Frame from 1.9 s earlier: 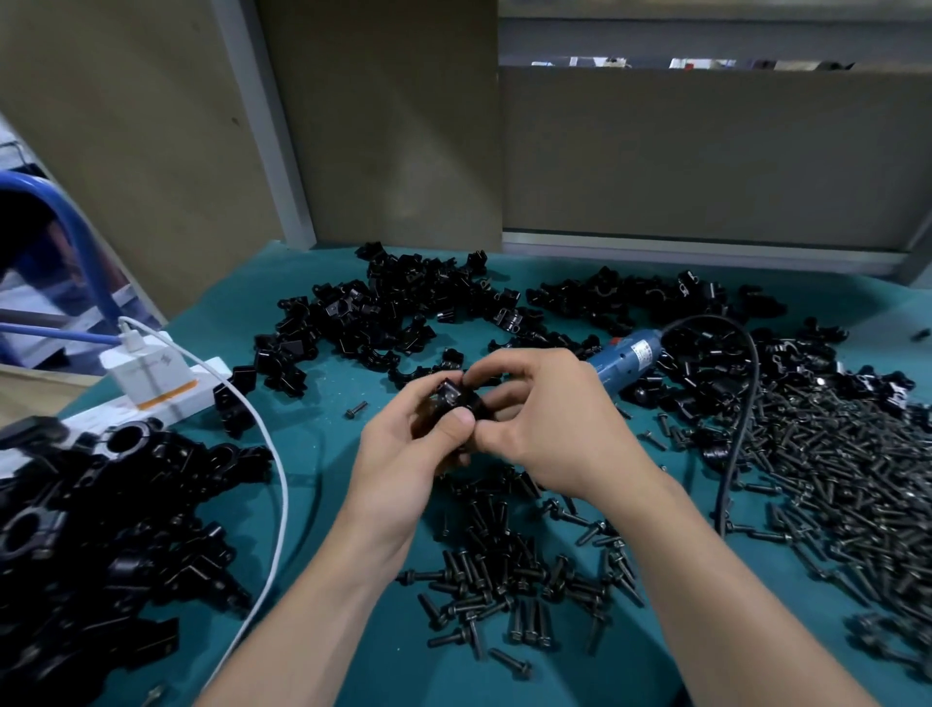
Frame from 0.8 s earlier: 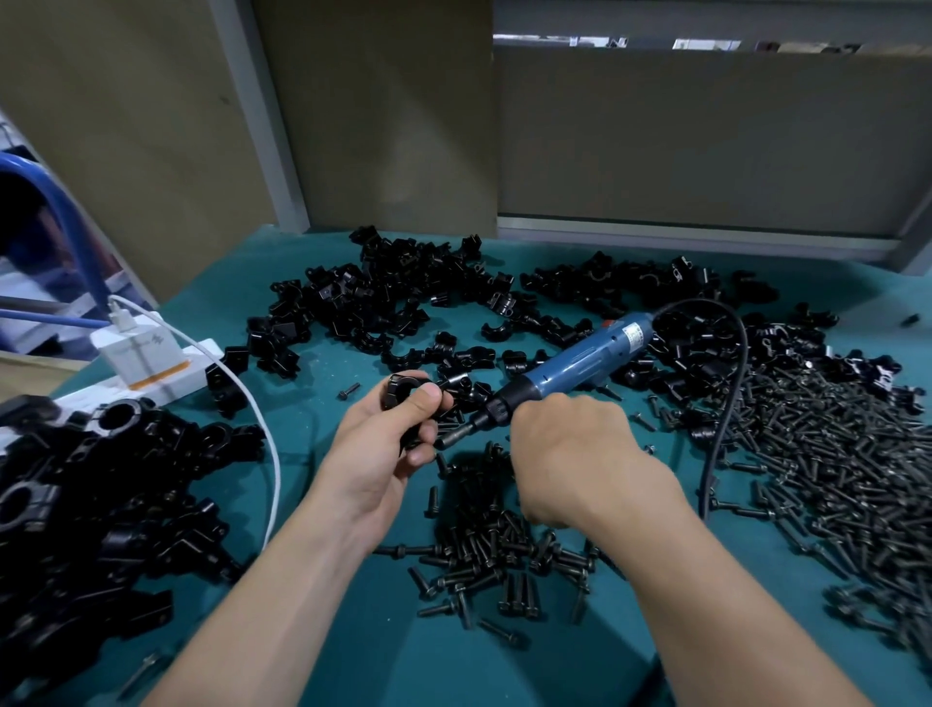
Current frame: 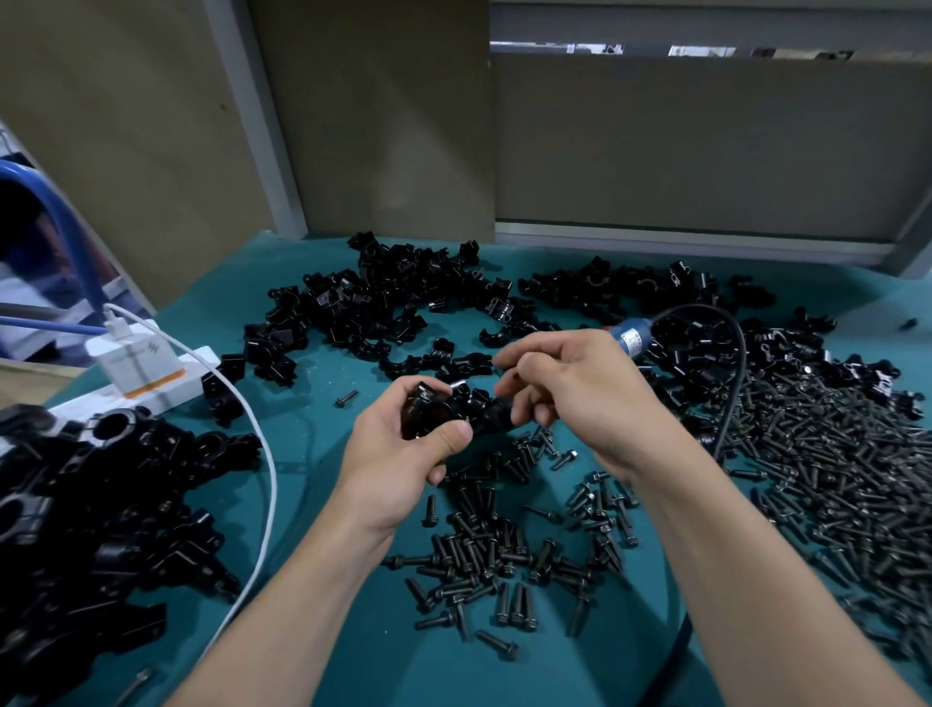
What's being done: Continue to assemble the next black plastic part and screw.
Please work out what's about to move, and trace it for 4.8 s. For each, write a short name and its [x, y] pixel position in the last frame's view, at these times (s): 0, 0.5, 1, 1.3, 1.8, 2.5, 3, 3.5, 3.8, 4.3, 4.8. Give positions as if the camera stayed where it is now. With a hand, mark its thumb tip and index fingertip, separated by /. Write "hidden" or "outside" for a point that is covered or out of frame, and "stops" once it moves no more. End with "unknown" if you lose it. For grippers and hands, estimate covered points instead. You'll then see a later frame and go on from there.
black plastic ring clamp: [435, 411] [442, 410] [447, 421] [448, 419] [444, 420] [451, 423] [456, 421] [462, 419] [456, 416] [454, 417] [446, 417]
dark metal screw: [505, 375] [472, 397] [476, 406] [474, 405] [478, 415] [483, 422] [486, 419] [496, 416] [489, 415] hidden hidden
left hand: [471, 428]/[453, 401] [479, 427]/[462, 398] [482, 443]/[473, 407] [482, 448]/[475, 408] [481, 442]/[468, 408] [489, 454]/[476, 411] [488, 450]/[483, 412] [493, 445]/[488, 422] [484, 442]/[481, 420] [483, 446]/[483, 419] [470, 445]/[469, 416]
right hand: [530, 366]/[500, 367] [479, 411]/[480, 401] [466, 389]/[496, 438] [466, 387]/[500, 432] [487, 397]/[477, 418] [487, 425]/[501, 428] [485, 420]/[492, 445] [524, 423]/[507, 433] [500, 417]/[493, 413] [484, 400]/[506, 435] [477, 408]/[498, 445]

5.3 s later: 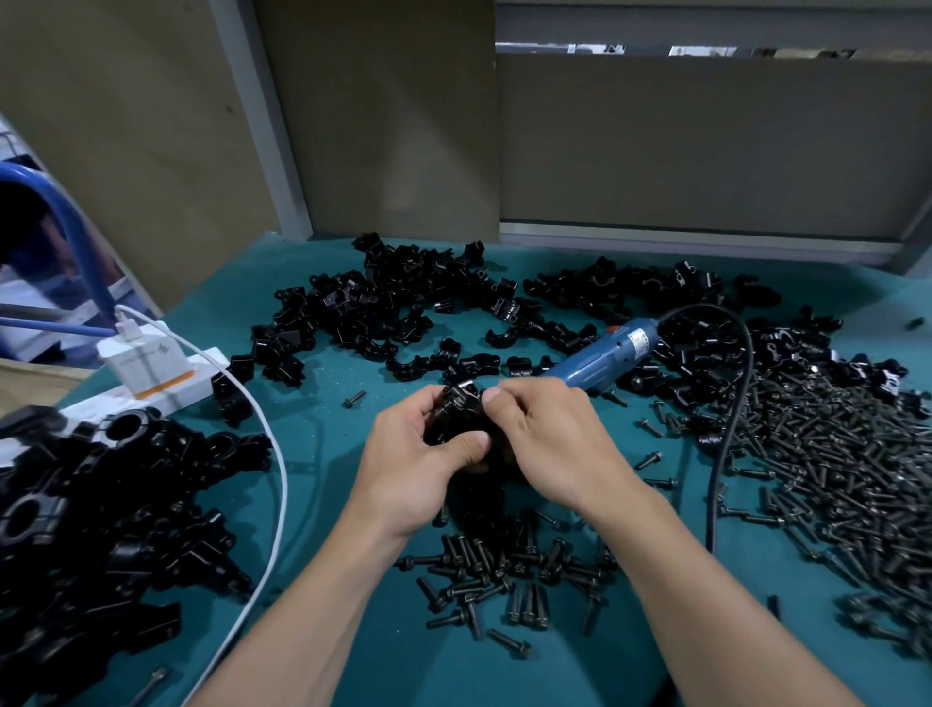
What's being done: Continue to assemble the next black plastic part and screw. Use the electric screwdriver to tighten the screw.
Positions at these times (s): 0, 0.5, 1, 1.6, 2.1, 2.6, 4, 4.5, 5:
blue electric screwdriver: [578, 372] [565, 383] [563, 372] [644, 382] [654, 377] [652, 380] [649, 357] [646, 366] [645, 359]
black plastic ring clamp: [459, 415] [444, 410] [447, 402] [459, 414] [470, 440] [469, 433] [461, 434] [461, 435] [459, 427]
dark metal screw: hidden hidden hidden hidden [507, 447] [502, 435] [490, 435] stops
left hand: [484, 437]/[485, 409] [472, 424]/[463, 408] [466, 411]/[453, 389] [490, 431]/[479, 413] [499, 462]/[497, 430] [502, 455]/[497, 426] [495, 455]/[490, 426] [495, 460]/[492, 427] [493, 454]/[485, 424]
right hand: [484, 389]/[497, 437] [588, 348]/[585, 406] [559, 337]/[586, 377] [617, 338]/[629, 345] [625, 338]/[646, 339] [630, 338]/[651, 342] [611, 322]/[644, 313] [607, 333]/[639, 326] [618, 326]/[638, 307]

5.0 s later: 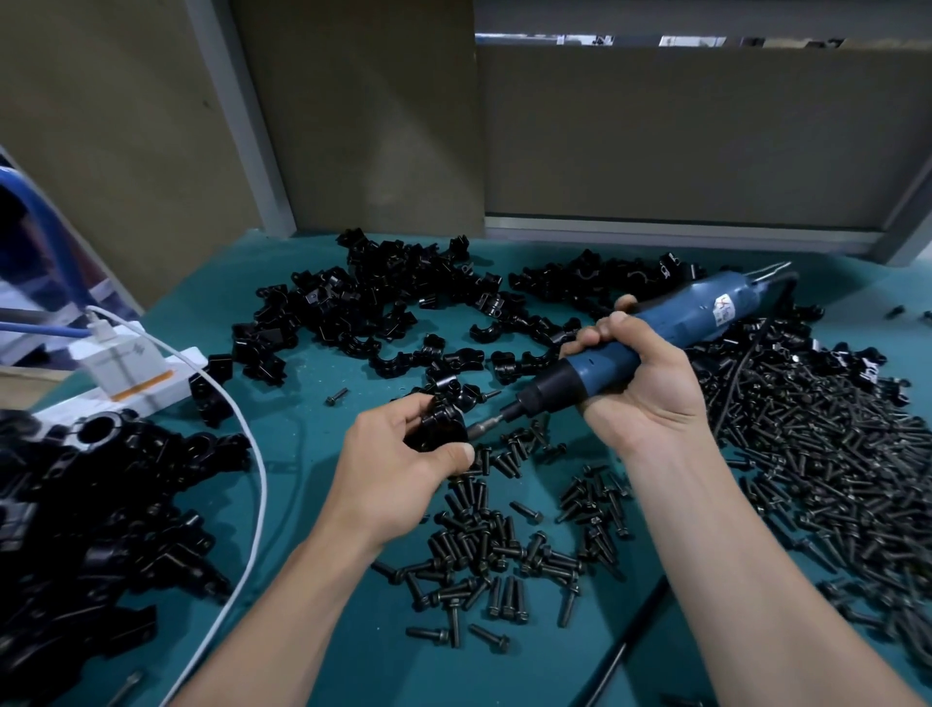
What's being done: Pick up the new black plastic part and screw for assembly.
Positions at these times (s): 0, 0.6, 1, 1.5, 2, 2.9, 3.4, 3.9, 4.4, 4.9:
blue electric screwdriver: [623, 353] [576, 365] [553, 372] [567, 363] stops
black plastic ring clamp: [438, 424] [392, 403] [405, 405] [441, 398] [425, 388] [133, 427] outside hidden hidden hidden
left hand: [473, 451]/[464, 421] [382, 386]/[405, 381] [382, 385]/[424, 374] [403, 445]/[427, 345] [415, 420]/[416, 348] [48, 393]/[107, 374] outside [287, 433]/[271, 345] [404, 373]/[376, 331] [386, 363]/[365, 319]
right hand: [595, 320]/[615, 302] [580, 359]/[586, 344] [576, 346]/[565, 331] [431, 415]/[429, 373] [435, 416]/[434, 371] [183, 433]/[127, 398] outside [328, 367]/[319, 323] [408, 345]/[413, 306] [420, 322]/[410, 318]

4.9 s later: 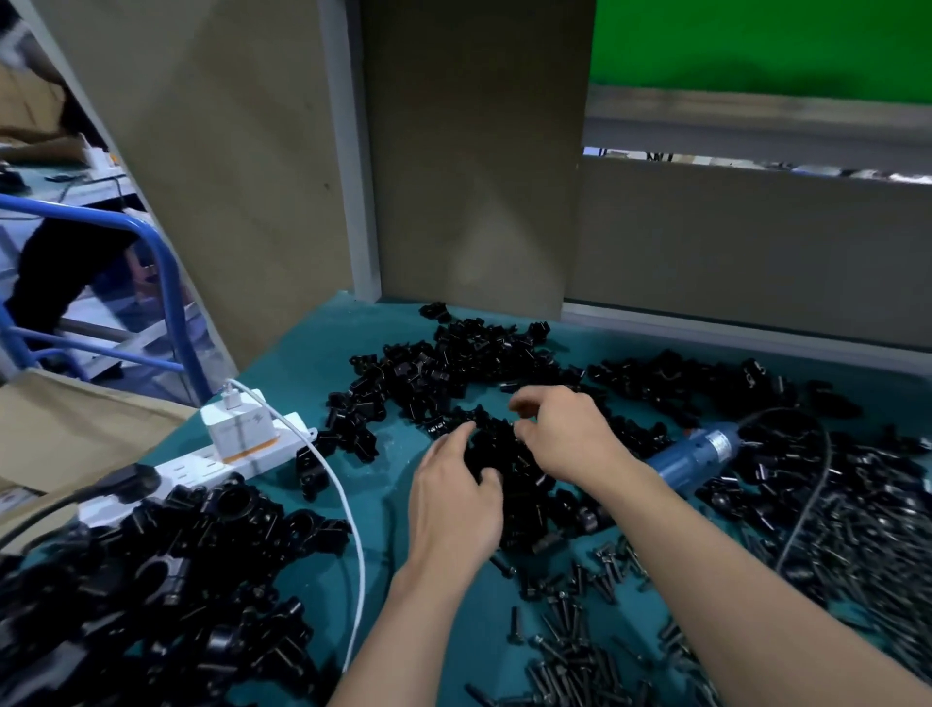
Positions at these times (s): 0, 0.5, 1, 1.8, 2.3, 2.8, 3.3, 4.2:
black plastic clamp half: hidden [499, 420] [598, 494] [629, 509] [530, 461] [499, 455] [571, 472] [625, 532]
black plastic clamp cap: hidden hidden hidden hidden hidden hidden [656, 460] [653, 518]
left hand: [481, 460]/[464, 411] [489, 468]/[480, 406] [571, 466]/[619, 473] [633, 481]/[660, 487] [527, 449]/[556, 442] [505, 451]/[526, 435] [599, 479]/[621, 483] [651, 574]/[696, 510]
right hand: [516, 419]/[504, 413] [511, 418]/[493, 398] [621, 514]/[608, 532] [636, 518]/[633, 500] [684, 411]/[681, 403] [674, 427]/[663, 428] [674, 462]/[647, 444] [648, 535]/[635, 499]

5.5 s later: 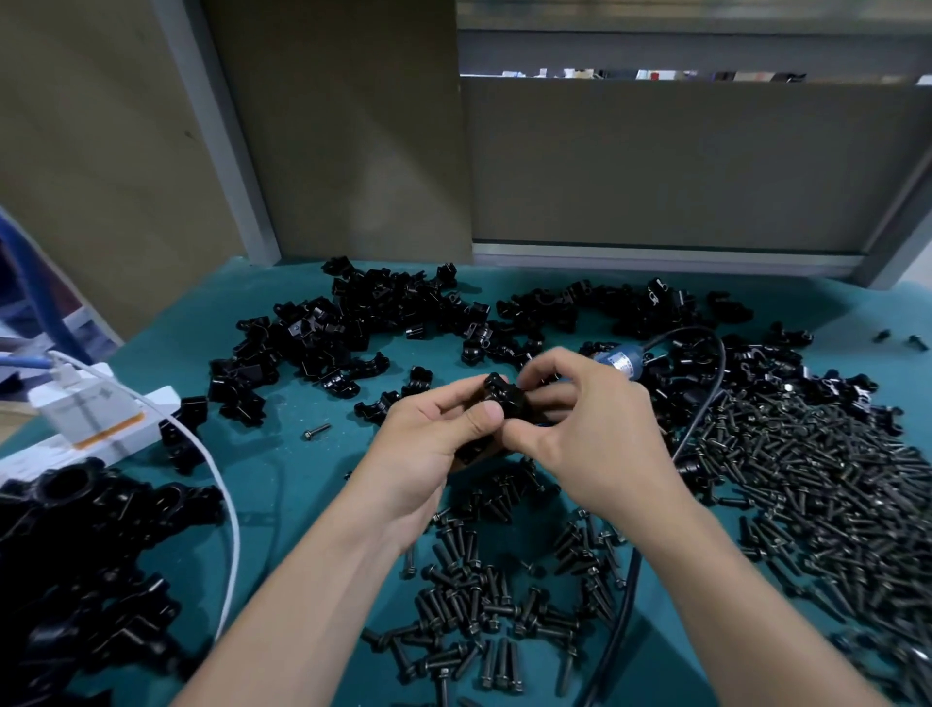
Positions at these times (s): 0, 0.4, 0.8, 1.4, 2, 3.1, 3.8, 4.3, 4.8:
black plastic clamp half: [489, 410] [488, 413] [466, 414] [478, 431] [495, 429] [495, 419] [476, 418] stops
black plastic clamp cap: [504, 395] [502, 398] [484, 401] [493, 411] [504, 412] [503, 405] stops
dark metal screw: hidden hidden hidden [525, 387] [513, 403] [512, 400] [513, 402] [512, 407] hidden
left hand: [500, 411]/[503, 383] [493, 399]/[497, 369] [473, 400]/[474, 369] [492, 414]/[493, 378] [506, 426]/[506, 385] [518, 429]/[513, 378] [512, 425]/[509, 373] stops
right hand: [492, 432]/[508, 383] [491, 435]/[519, 410] [526, 479]/[546, 463] [525, 383]/[534, 388] [512, 407]/[518, 404] [507, 402]/[520, 422] [523, 386]/[539, 442] [517, 402]/[521, 440] [515, 386]/[551, 448]

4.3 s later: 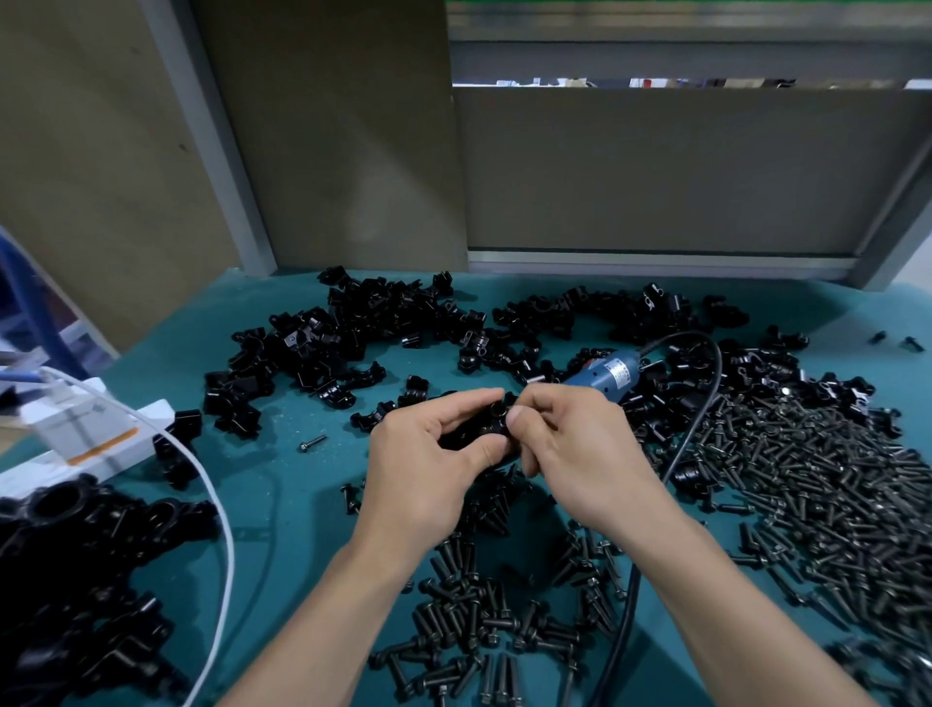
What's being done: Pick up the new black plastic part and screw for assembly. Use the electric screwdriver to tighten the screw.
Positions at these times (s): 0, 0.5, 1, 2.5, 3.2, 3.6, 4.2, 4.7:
blue electric screwdriver: [585, 385] [585, 385] [585, 385] [585, 385] [529, 407] [536, 435] [654, 341] [674, 360]
black plastic clamp half: [472, 430] [476, 425] [475, 428] [481, 434] [377, 377] [402, 404] [457, 444] [475, 458]
black plastic clamp cap: [494, 417] [495, 412] [494, 415] [496, 425] [388, 372] [412, 399] [465, 436] [483, 451]
dark metal screw: [508, 414] hidden hidden [514, 419] hidden hidden [487, 452] [496, 446]
left hand: [504, 440]/[506, 383] [504, 433]/[510, 382] [505, 432]/[510, 386] [524, 442]/[521, 400] [420, 388]/[393, 361] [439, 438]/[422, 393] [494, 466]/[492, 439] [502, 479]/[502, 463]
right hand: [513, 410]/[518, 448] [512, 393]/[548, 455] [513, 398]/[518, 440] [521, 388]/[513, 445] [507, 382]/[583, 408] [560, 404]/[570, 402] [617, 313]/[640, 309] [619, 330]/[643, 330]

